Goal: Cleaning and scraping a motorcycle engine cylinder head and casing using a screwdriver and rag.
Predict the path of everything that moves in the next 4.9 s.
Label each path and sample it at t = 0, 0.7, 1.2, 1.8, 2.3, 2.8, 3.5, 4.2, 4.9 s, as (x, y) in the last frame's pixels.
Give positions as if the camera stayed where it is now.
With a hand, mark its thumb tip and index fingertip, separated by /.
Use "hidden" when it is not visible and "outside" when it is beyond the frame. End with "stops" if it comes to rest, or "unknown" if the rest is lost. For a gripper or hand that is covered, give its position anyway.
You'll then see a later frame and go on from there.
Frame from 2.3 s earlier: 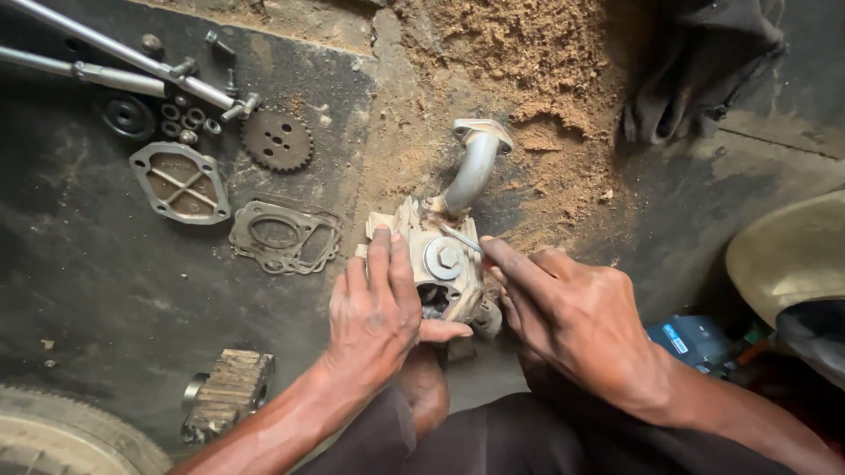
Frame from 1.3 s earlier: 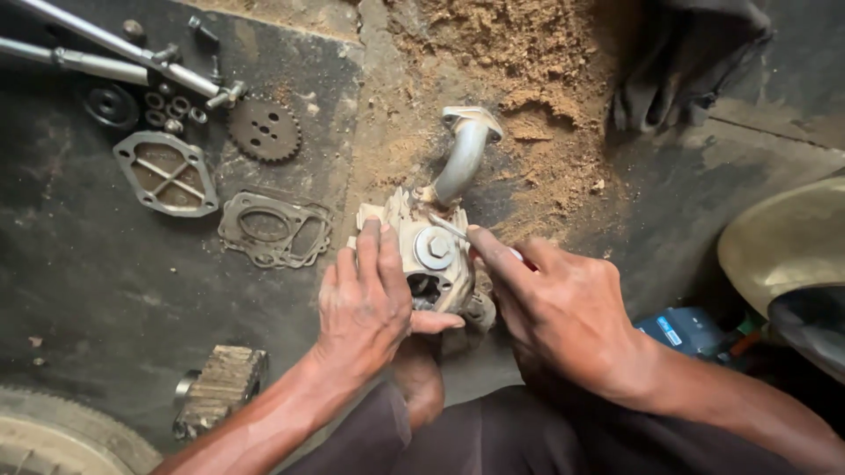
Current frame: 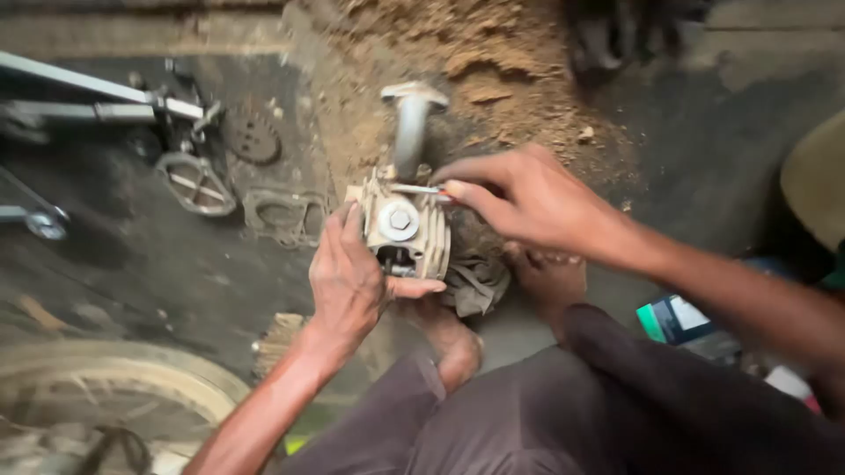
red-handled screwdriver: (436, 193) (446, 193) (428, 188) (436, 182) (444, 178) (456, 183) (425, 177) (429, 179) (447, 181)
engine cylinder head with intake pipe: (399, 222) (389, 225) (389, 217) (387, 214) (385, 216) (390, 208) stops
left hand: (437, 290)/(354, 208) (431, 287)/(343, 203) (431, 283)/(345, 195) (428, 283)/(342, 192) (427, 280)/(341, 196) (433, 272)/(344, 191) (430, 286)/(354, 187) stops
right hand: (458, 193)/(441, 175) (457, 206)/(439, 175) (436, 204)/(420, 179) (462, 201)/(432, 164) (473, 199)/(436, 165) (479, 201)/(458, 175) (457, 197)/(432, 176) (467, 198)/(441, 178) (472, 202)/(454, 176)

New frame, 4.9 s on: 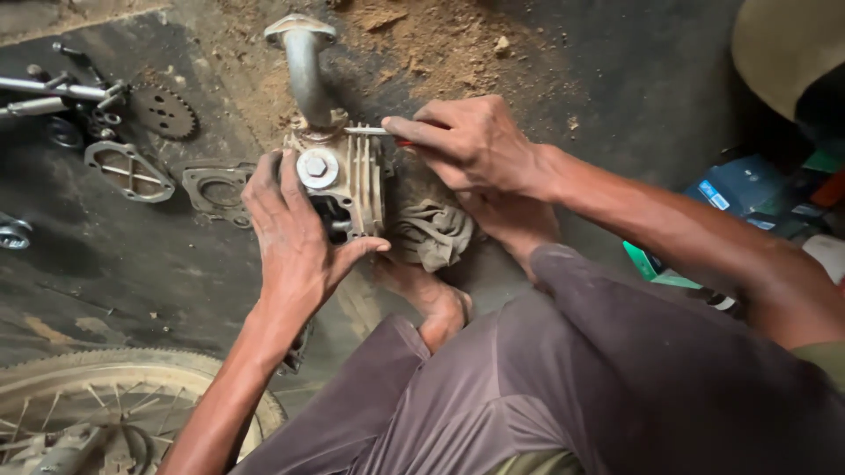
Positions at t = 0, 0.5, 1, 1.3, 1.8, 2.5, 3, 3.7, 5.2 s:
red-handled screwdriver: (385, 132) (393, 133) (379, 131) (378, 132) (377, 131) (375, 134) (384, 121) (398, 124) (354, 138)
right hand: (419, 150)/(389, 124) (420, 144)/(394, 121) (429, 141)/(386, 122) (431, 147)/(384, 125) (429, 144)/(382, 127) (428, 156)/(384, 127) (432, 146)/(394, 115) (436, 146)/(400, 120) (413, 146)/(367, 128)

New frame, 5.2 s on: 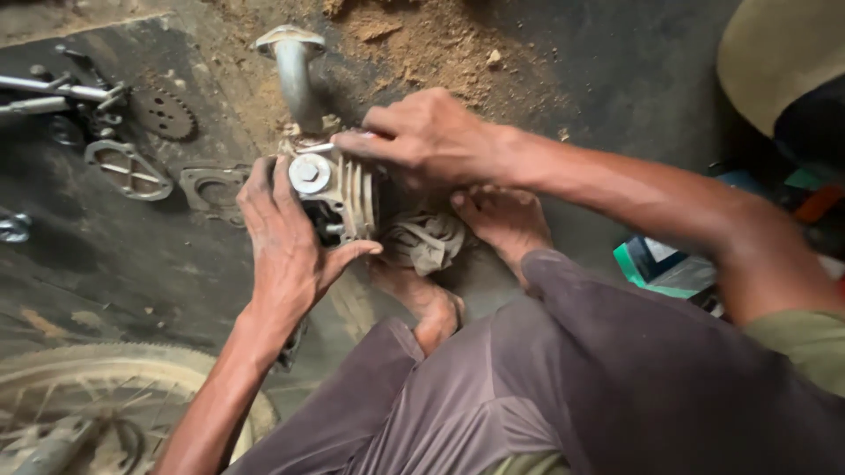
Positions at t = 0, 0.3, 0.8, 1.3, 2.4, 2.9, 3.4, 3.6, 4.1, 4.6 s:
red-handled screwdriver: (335, 144) (388, 113) (382, 129) (376, 133) (381, 129) (360, 133) (361, 137) (343, 139) (352, 124) (333, 125)
right hand: (393, 153)/(347, 135) (431, 142)/(391, 119) (422, 145)/(382, 122) (417, 150)/(378, 130) (414, 145)/(384, 124) (400, 152)/(362, 127) (402, 156)/(361, 132) (372, 160)/(333, 136) (381, 144)/(335, 130) (376, 155)/(321, 130)

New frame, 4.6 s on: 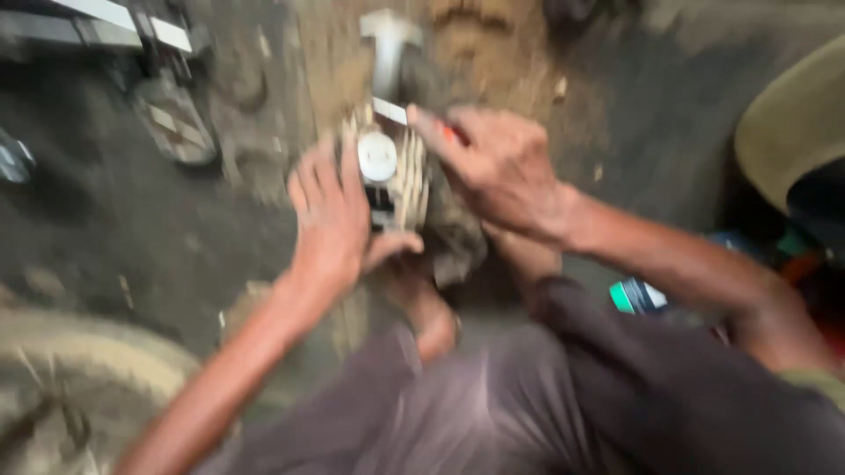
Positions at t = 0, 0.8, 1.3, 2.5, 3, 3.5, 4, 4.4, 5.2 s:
red-handled screwdriver: (417, 119) (416, 150) (400, 147) (402, 146) (387, 138) (371, 129) hidden hidden (423, 148)
right hand: (443, 154)/(409, 119) (452, 163)/(416, 142) (421, 169)/(405, 137) (433, 177)/(398, 129) (350, 134)/(374, 111) (405, 124)/(406, 121) (393, 139)/(410, 141) (388, 136)/(398, 130) (461, 171)/(439, 133)

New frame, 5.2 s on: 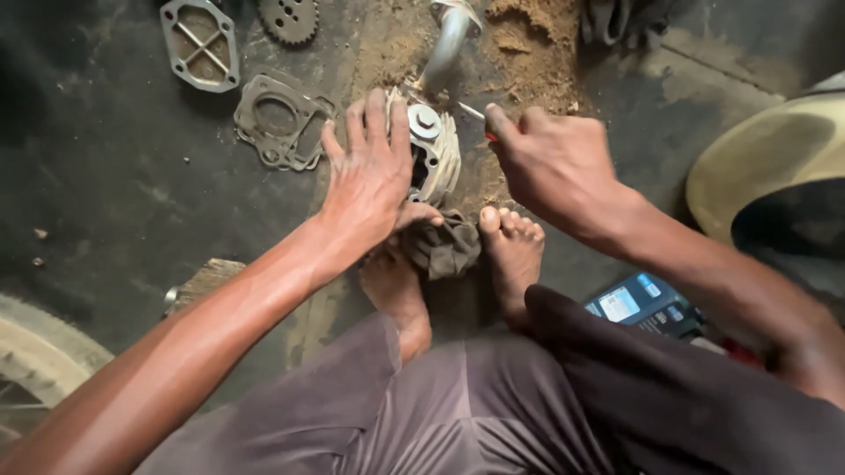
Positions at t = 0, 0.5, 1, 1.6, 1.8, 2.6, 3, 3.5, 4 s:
red-handled screwdriver: (481, 117) (439, 96) (440, 96) (441, 95) (460, 120) (459, 117) (455, 115) (442, 106) (473, 124)
right hand: (511, 143)/(498, 107) (478, 123)/(461, 83) (480, 118)/(477, 122) (480, 132)/(458, 90) (484, 154)/(467, 113) (488, 148)/(472, 107) (490, 153)/(468, 103) (485, 156)/(462, 93) (509, 161)/(490, 112)

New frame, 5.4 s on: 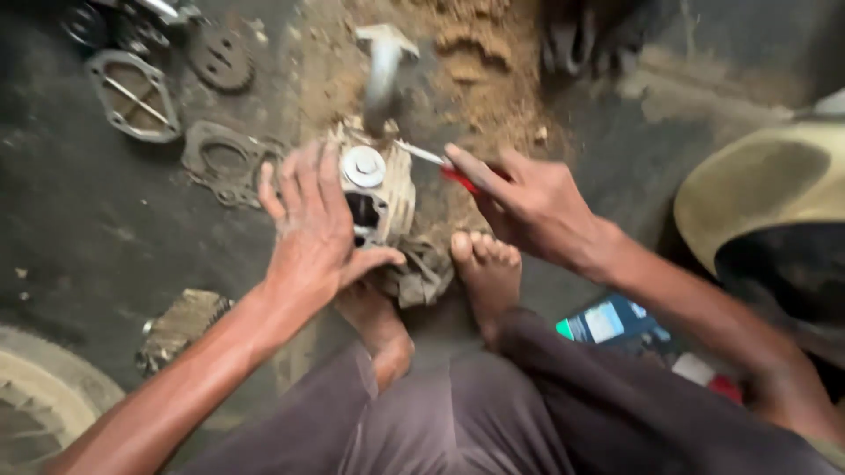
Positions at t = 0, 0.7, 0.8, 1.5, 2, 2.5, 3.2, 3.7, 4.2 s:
red-handled screwdriver: (446, 166) (433, 156) (433, 157) (440, 157) (415, 154) (451, 158) (432, 157) (440, 156) (423, 159)
right hand: (482, 181)/(448, 146) (462, 162)/(429, 141) (462, 172)/(434, 148) (465, 179)/(439, 137) (451, 173)/(426, 135) (471, 178)/(453, 141) (471, 166)/(438, 140) (459, 172)/(441, 142) (448, 181)/(427, 139)

